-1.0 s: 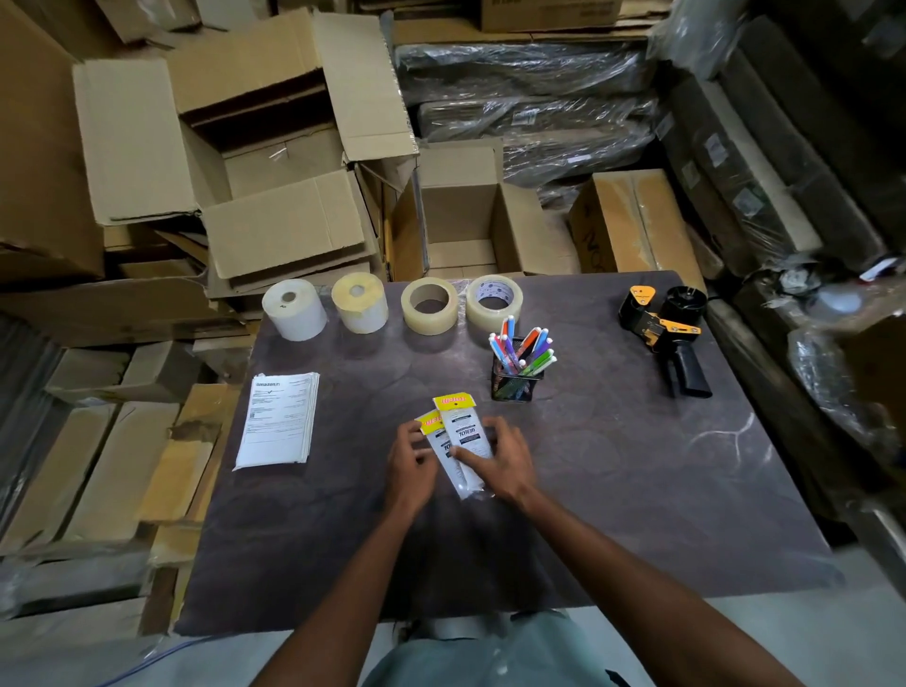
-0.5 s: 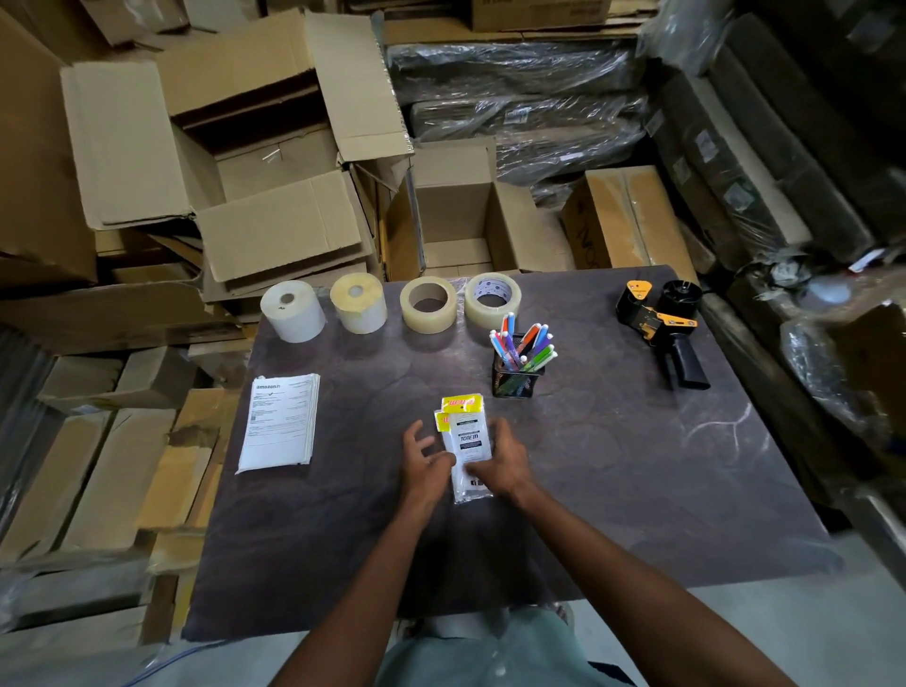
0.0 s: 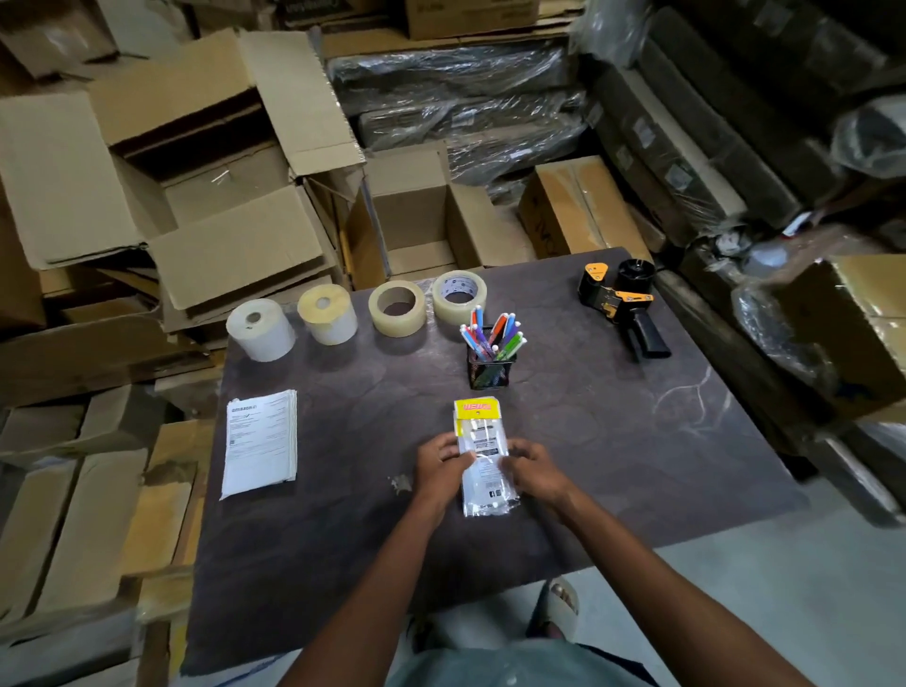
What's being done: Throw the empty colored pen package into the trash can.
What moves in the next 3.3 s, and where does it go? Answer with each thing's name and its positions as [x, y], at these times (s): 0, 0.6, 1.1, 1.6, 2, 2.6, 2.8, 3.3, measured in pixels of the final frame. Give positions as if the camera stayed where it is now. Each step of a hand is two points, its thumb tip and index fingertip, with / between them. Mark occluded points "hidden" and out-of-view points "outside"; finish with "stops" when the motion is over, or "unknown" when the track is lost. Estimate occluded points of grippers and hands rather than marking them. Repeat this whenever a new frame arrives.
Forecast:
empty pen packages with yellow tops: [483, 455] [595, 451] [704, 463] [766, 419] [780, 420] [786, 446] [774, 453] [720, 470]
left hand: [469, 461]/[467, 444] [575, 458]/[573, 442] [682, 459]/[674, 448] [731, 421]/[738, 411] [755, 411]/[764, 397] [778, 395]/[773, 380] [835, 423]/[833, 407] [714, 479]/[704, 471]
right hand: [508, 472]/[492, 459] [615, 468]/[605, 464] [726, 476]/[709, 467] [786, 436]/[772, 426] [801, 432]/[779, 422] [806, 456]/[798, 450] [792, 464]/[785, 457] [733, 473]/[725, 469]

